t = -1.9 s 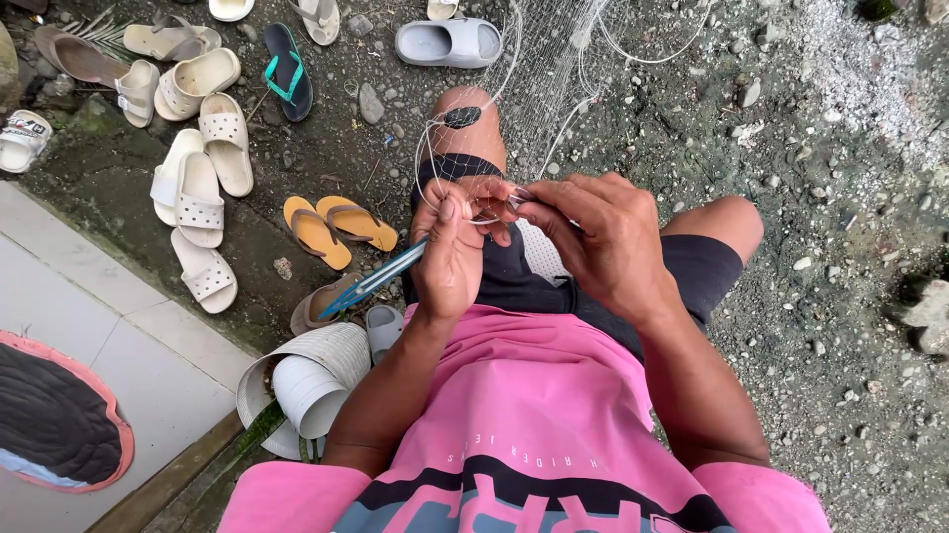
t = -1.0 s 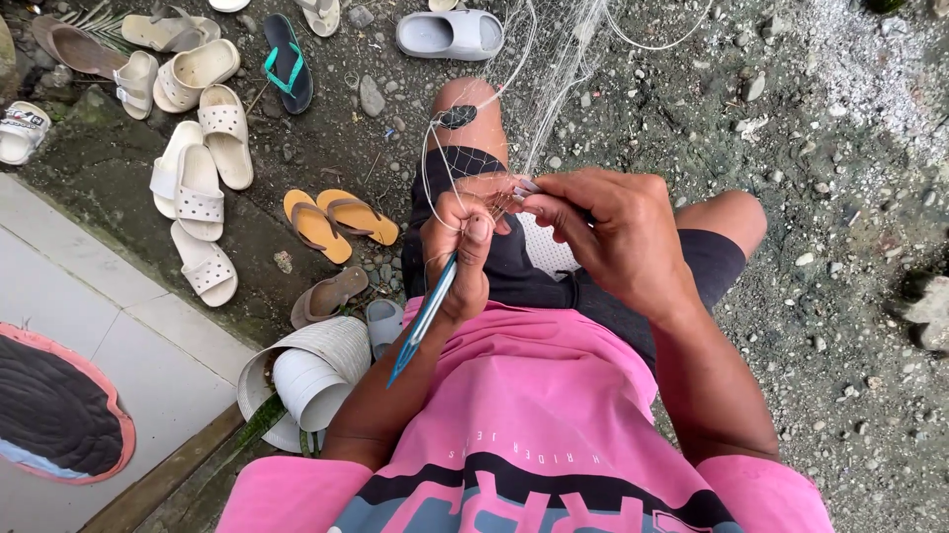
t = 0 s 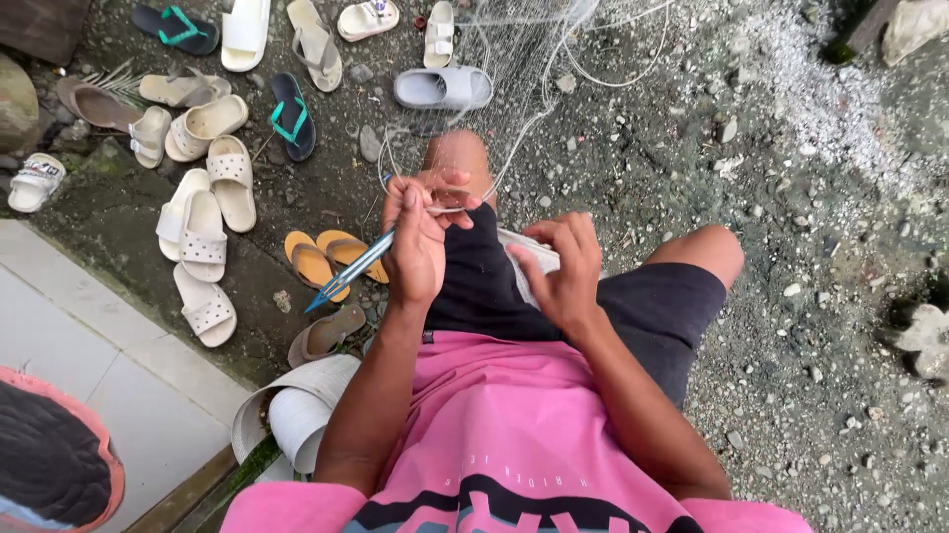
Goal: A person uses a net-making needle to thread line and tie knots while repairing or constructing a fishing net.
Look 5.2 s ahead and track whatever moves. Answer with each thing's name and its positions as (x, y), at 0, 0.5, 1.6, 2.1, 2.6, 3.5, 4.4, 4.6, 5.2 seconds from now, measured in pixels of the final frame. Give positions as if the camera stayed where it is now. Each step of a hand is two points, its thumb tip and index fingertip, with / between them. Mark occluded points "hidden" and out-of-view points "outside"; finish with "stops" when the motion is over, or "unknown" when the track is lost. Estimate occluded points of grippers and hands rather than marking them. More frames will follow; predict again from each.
blue netting needle: (357, 268) (602, 257) (744, 144) (730, 261) (839, 134) (698, 194) (651, 142) (634, 217) (604, 222)
white fishing net with edge line: (497, 96) (521, 53) (565, 154) (569, 217) (576, 141) (517, 155) (533, 151) (526, 190) (619, 95)
left hand: (410, 192)/(427, 202) (467, 208)/(438, 212) (335, 182)/(327, 192) (384, 167)/(382, 170) (231, 144)/(228, 145) (205, 53)/(204, 43) (339, 142)/(342, 138) (351, 132)/(351, 131) (448, 172)/(451, 176)
right hand: (502, 259)/(520, 240) (569, 240)/(536, 225) (760, 115)/(745, 114) (733, 230)/(726, 231) (849, 95)/(820, 86) (702, 165)/(706, 171) (633, 111)/(623, 101) (618, 187)/(618, 182) (573, 198)/(582, 196)

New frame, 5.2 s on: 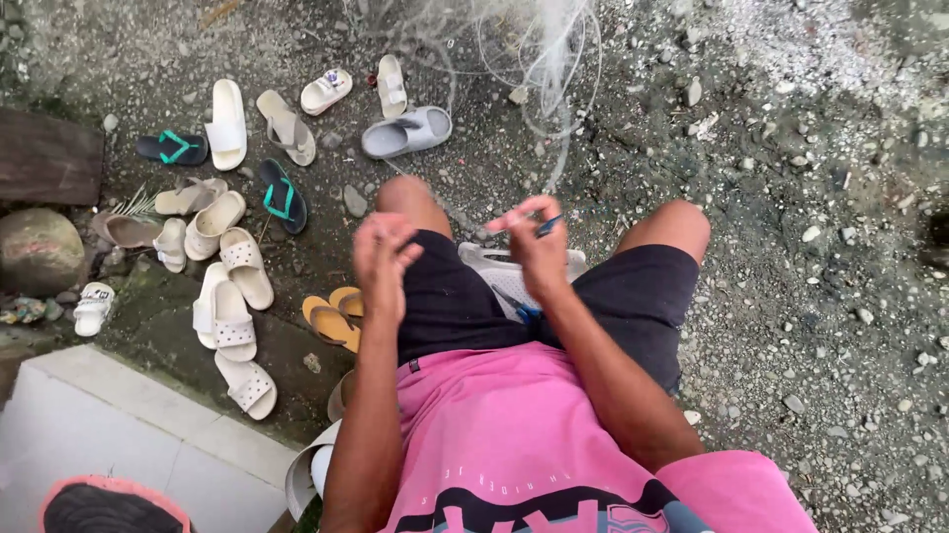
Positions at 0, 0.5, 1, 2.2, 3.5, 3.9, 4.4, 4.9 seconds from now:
blue netting needle: (544, 228) (543, 105) outside (420, 61) (698, 208) (717, 178) (725, 178) (820, 203)
white fishing net with edge line: (519, 111) (438, 78) outside outside (506, 196) (472, 199) (522, 120) (565, 140)
left hand: (381, 224)/(390, 225) (253, 238)/(291, 195) (14, 183)/(44, 146) (109, 309)/(125, 259) (286, 215)/(299, 203) (240, 224)/(251, 208) (279, 195)/(290, 192) (367, 72)/(402, 51)
right hand: (508, 214)/(517, 209) (515, 73)/(512, 80) outside outside/(389, 36) (673, 183)/(673, 174) (716, 145)/(698, 160) (721, 154)/(710, 153) (798, 166)/(792, 170)

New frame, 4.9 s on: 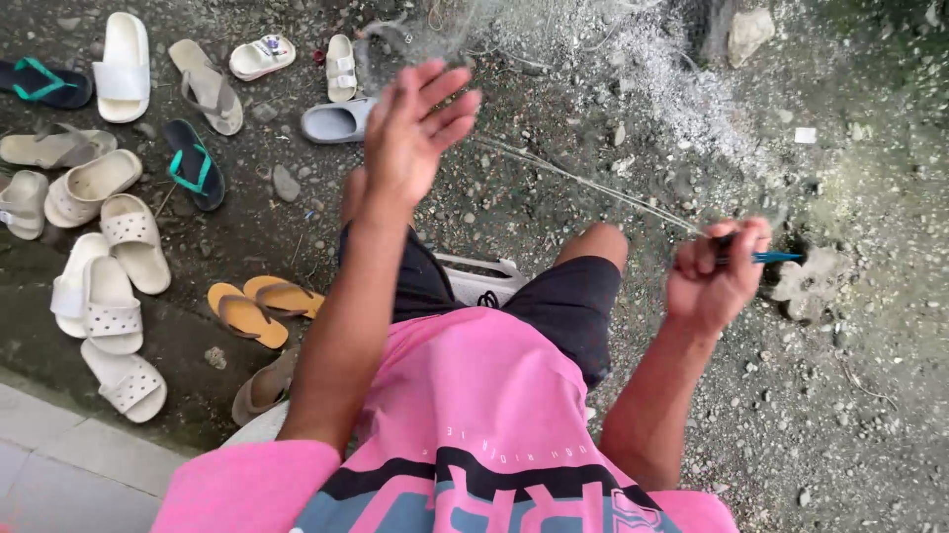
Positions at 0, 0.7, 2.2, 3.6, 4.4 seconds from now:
blue netting needle: (759, 258) (625, 214) (608, 222) (563, 240) (509, 241)
white fishing net with edge line: (564, 172) (474, 163) (430, 209) (480, 245) (468, 253)
left hand: (407, 80)/(439, 65) (311, 177)/(335, 143) (194, 188)/(203, 173) (408, 224)/(429, 215) (428, 233)/(442, 211)
right hand: (747, 227)/(743, 230) (635, 182)/(618, 172) (589, 199)/(597, 198) (534, 228)/(542, 227) (514, 217)/(483, 203)

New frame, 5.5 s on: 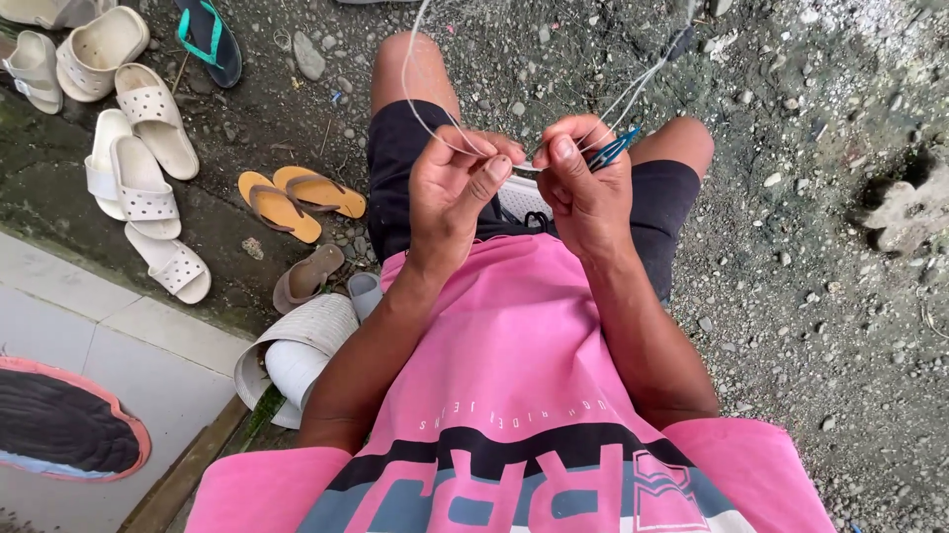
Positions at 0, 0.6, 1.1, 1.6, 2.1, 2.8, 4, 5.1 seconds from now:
blue netting needle: (608, 154) (587, 182) (598, 187) (564, 171) (538, 190) (569, 230) (573, 214) (623, 150)
blue-handled scissors: hidden hidden hidden (517, 230) (527, 230) (547, 229) (541, 205) (540, 198)
white fishing net with edge line: (529, 166) (523, 167) (532, 180) (523, 149) (483, 111) (527, 139) (512, 137) (518, 125)
left hand: (505, 160)/(492, 151) (504, 164)/(493, 155) (507, 180)/(492, 168) (488, 163)/(473, 147) (425, 126)/(411, 107) (461, 173)/(455, 152) (493, 170)/(490, 153) (446, 129)/(444, 114)
right hand: (559, 140)/(551, 135) (535, 168)/(533, 166) (552, 178)/(552, 178) (536, 184)/(546, 167) (528, 200)/(535, 182) (532, 214)/(535, 179) (526, 185)/(520, 183) (578, 141)/(574, 145)

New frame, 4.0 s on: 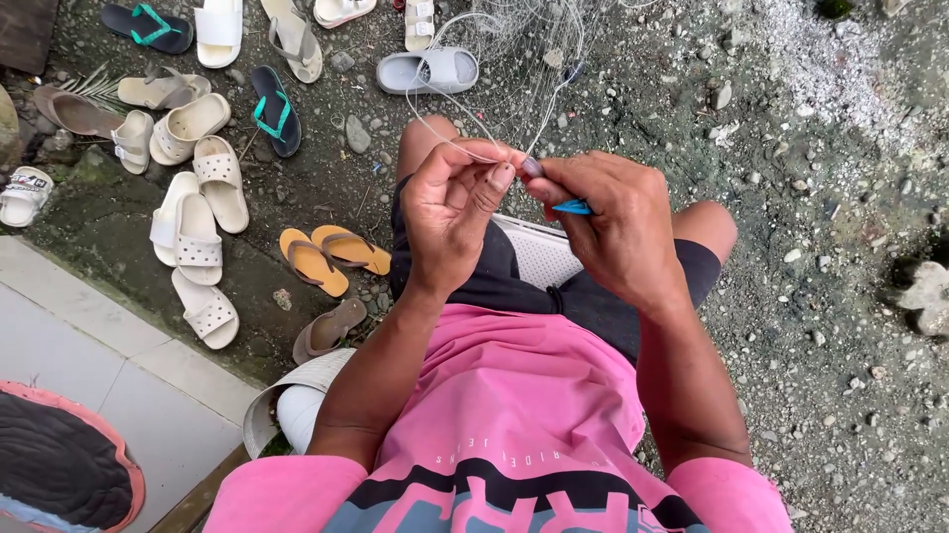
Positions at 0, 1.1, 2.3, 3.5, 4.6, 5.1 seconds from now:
blue netting needle: (575, 207) (625, 180) (547, 240) (635, 190) (645, 211) (645, 212)
blue-handled scissors: (546, 190) (550, 217) (539, 274) (529, 281) stops
white fishing net with edge line: (522, 141) (530, 152) (501, 88) (559, 190) (573, 217) (572, 210)
left hand: (506, 170)/(504, 158) (468, 147)/(467, 137) (432, 129)/(422, 117) (483, 154)/(492, 150) (539, 203)/(515, 195) (540, 179)/(507, 187)
right hand: (534, 179)/(529, 181) (584, 172)/(581, 176) (524, 253)/(534, 245) (597, 182)/(603, 177) (599, 207)/(608, 204) (604, 206)/(613, 203)

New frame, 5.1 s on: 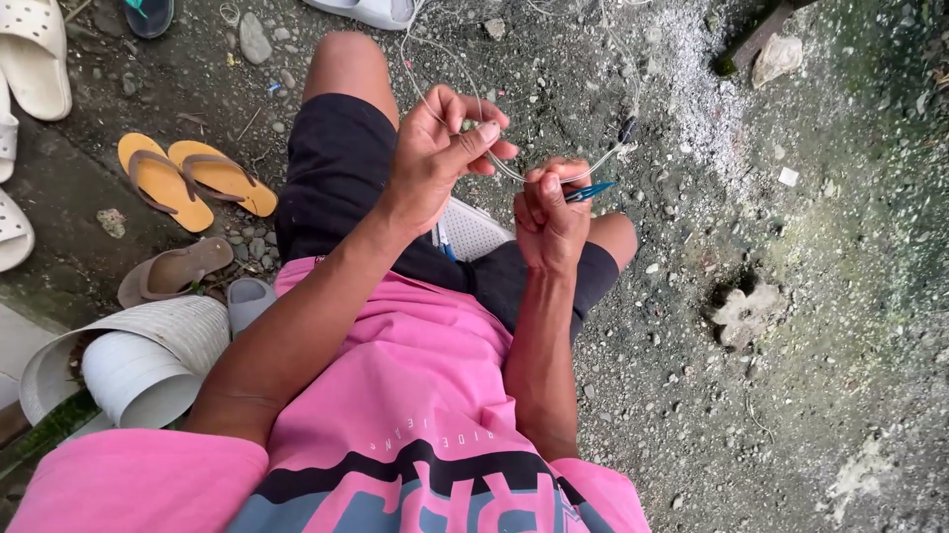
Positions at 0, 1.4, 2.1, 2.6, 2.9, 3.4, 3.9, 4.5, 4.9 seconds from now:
left hand: (494, 131)/(454, 131) (507, 153)/(467, 132) (521, 144)/(474, 127) (502, 152)/(469, 137) (504, 143)/(466, 132) (512, 140)/(476, 124) (495, 126)/(480, 124) (522, 111)/(523, 107) (504, 106)/(506, 102)

